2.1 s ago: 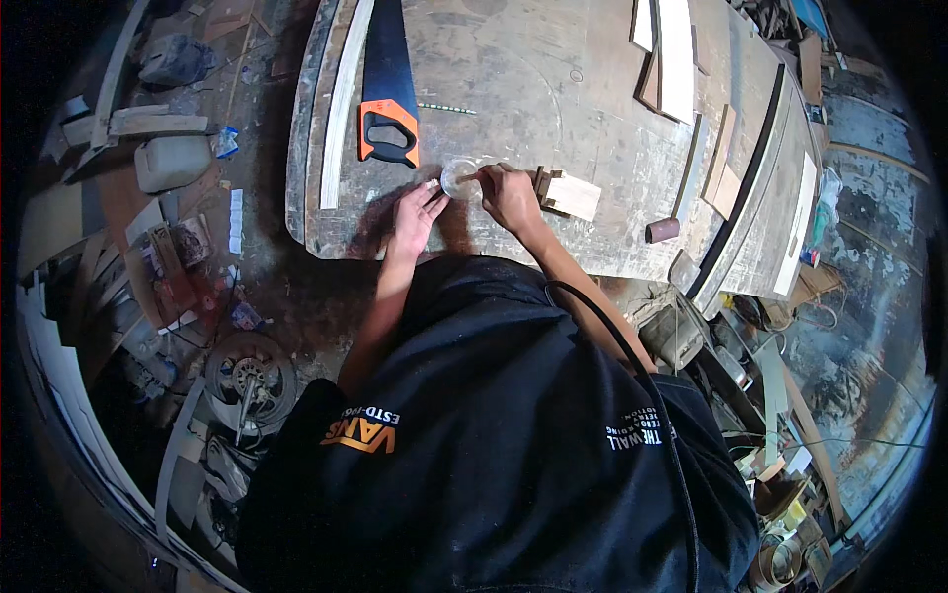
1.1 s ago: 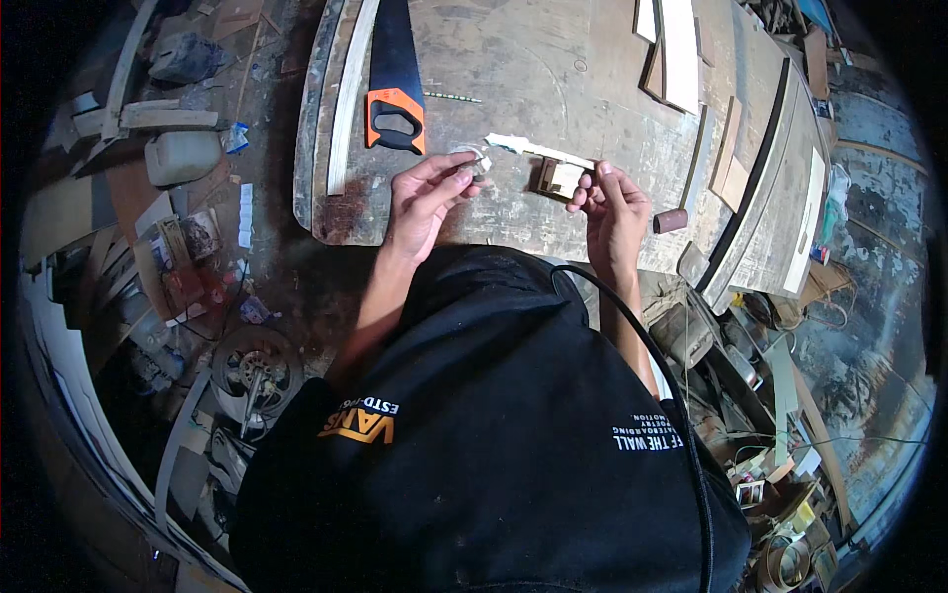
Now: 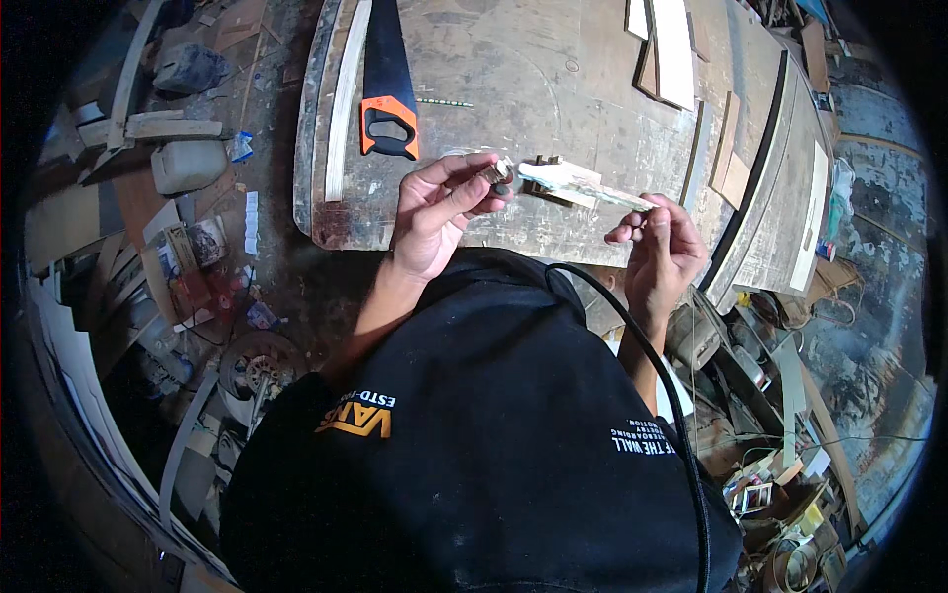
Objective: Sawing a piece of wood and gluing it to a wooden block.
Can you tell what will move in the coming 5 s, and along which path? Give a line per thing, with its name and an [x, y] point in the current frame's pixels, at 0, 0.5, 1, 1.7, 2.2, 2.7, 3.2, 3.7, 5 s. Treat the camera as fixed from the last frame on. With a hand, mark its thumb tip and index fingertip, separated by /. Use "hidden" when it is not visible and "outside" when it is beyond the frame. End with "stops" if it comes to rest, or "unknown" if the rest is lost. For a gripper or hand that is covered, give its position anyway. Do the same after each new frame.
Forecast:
thin wooden glue spreader stick: [587, 188] [580, 190] [580, 196] [588, 197] [586, 195] [586, 197] [585, 196] [580, 202] [474, 165]
small square wooden peg: [496, 173] [503, 187] [505, 199] [510, 203] [509, 204] [513, 206] [513, 211] [511, 214] [411, 195]
left hand: [475, 182]/[492, 155] [494, 198]/[501, 167] [493, 209]/[505, 180] [495, 211]/[509, 185] [494, 210]/[509, 185] [500, 212]/[513, 186] [499, 216]/[514, 189] [498, 217]/[513, 191] [401, 208]/[401, 188]
right hand: [660, 210]/[643, 192] [658, 195]/[636, 192] [651, 187]/[632, 191] [663, 182]/[641, 185] [661, 178]/[639, 181] [655, 177]/[635, 181] [651, 173]/[633, 177] [650, 174]/[632, 178] [487, 165]/[488, 159]

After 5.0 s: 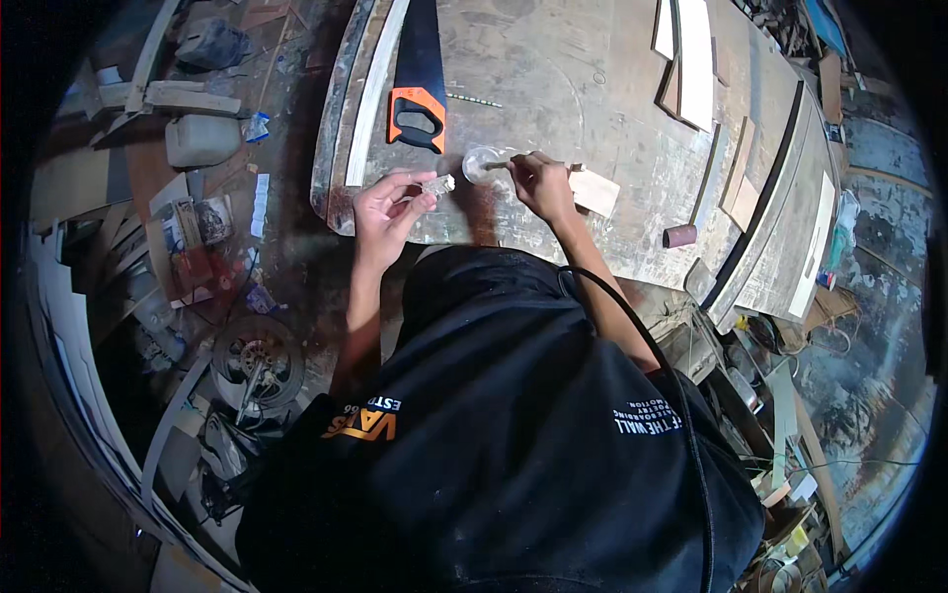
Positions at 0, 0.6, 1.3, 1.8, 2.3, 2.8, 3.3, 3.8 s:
small square wooden peg: [440, 185] [508, 201] [617, 241] [605, 220] stops
left hand: [429, 197]/[430, 177] [503, 208]/[505, 169] [544, 247]/[550, 213] [500, 250]/[494, 234] [504, 247]/[492, 230] [506, 253]/[494, 229] stops
right hand: [511, 166]/[513, 160] [529, 219]/[534, 186] [613, 242]/[619, 233] [604, 224]/[611, 215] stops

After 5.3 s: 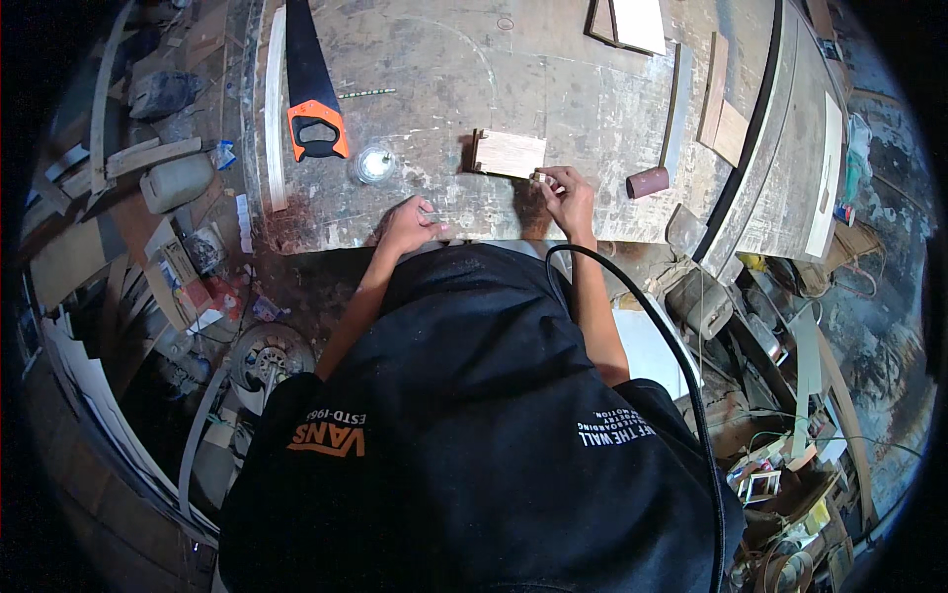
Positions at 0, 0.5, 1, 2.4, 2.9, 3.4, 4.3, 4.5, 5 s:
small square wooden peg: [538, 178] [538, 177] [537, 177] [633, 307] [613, 390] [622, 420] [654, 421] stops
rectangular wooden block with legs: [508, 154] [508, 154] [509, 154] [651, 276] [650, 380] [660, 424] [694, 423] stops
left hand: [446, 229]/[428, 212] [445, 229]/[428, 211] [453, 136]/[456, 139] [618, 218]/[623, 221] [651, 310]/[649, 323] [668, 365]/[664, 371] [693, 350]/[688, 359] stops
right hand: [541, 185]/[543, 172] [541, 185]/[542, 172] [548, 167]/[539, 154] [672, 286]/[646, 280] [654, 393]/[633, 375] [662, 430]/[644, 413] [652, 436]/[697, 431] stops

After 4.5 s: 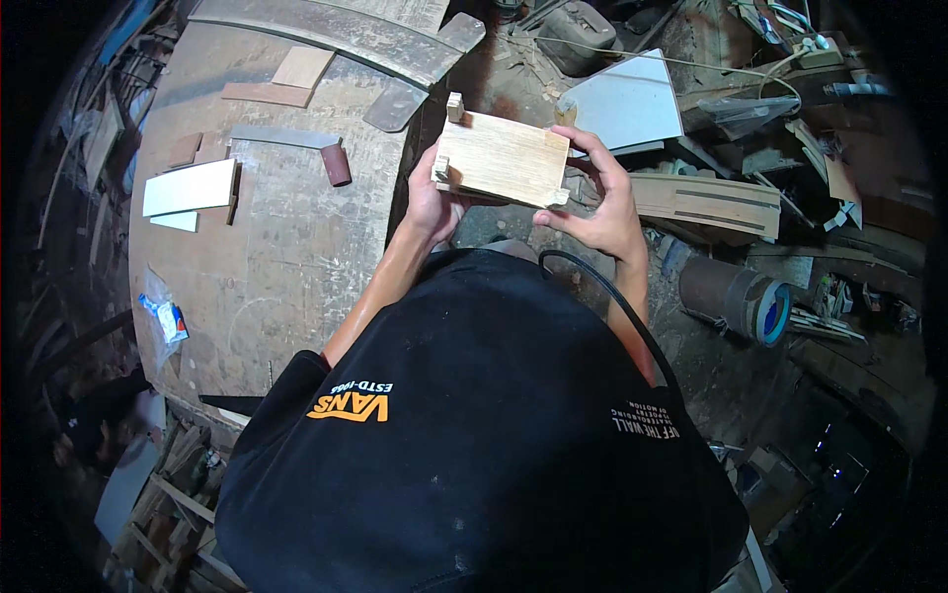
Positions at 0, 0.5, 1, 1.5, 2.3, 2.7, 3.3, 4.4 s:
small square wooden peg: [558, 197] [552, 200] [549, 203] [547, 203] [534, 197] [527, 191] [530, 192] [533, 199]
rectangular wooden block with legs: [502, 159] [489, 161] [482, 161] [481, 161] [472, 158] [472, 158] [476, 160] [478, 164]
left hand: [436, 142]/[471, 134] [428, 146]/[466, 138] [424, 147]/[462, 138] [422, 150]/[459, 139] [413, 152]/[447, 140] stops
right hand: [535, 217]/[556, 131] [529, 216]/[544, 130] [526, 215]/[539, 127] [524, 212]/[537, 128] [525, 215]/[538, 136] [527, 204]/[528, 176] [529, 204]/[531, 178] [530, 213]/[534, 185]

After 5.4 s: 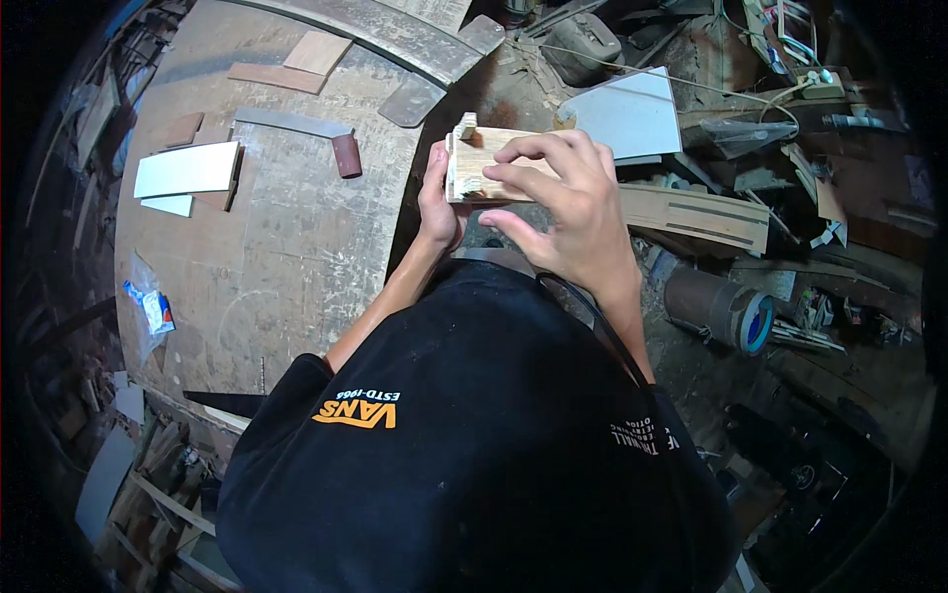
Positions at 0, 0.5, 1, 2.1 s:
rectangular wooden block with legs: [493, 162] [485, 164] [505, 169] [454, 190]
left hand: [441, 152]/[468, 143] [441, 154]/[465, 144] [444, 151]/[468, 143] [390, 196]/[416, 175]
right hand: [499, 218]/[503, 179] [482, 211]/[481, 185] [511, 212]/[512, 130] [607, 130]/[593, 112]

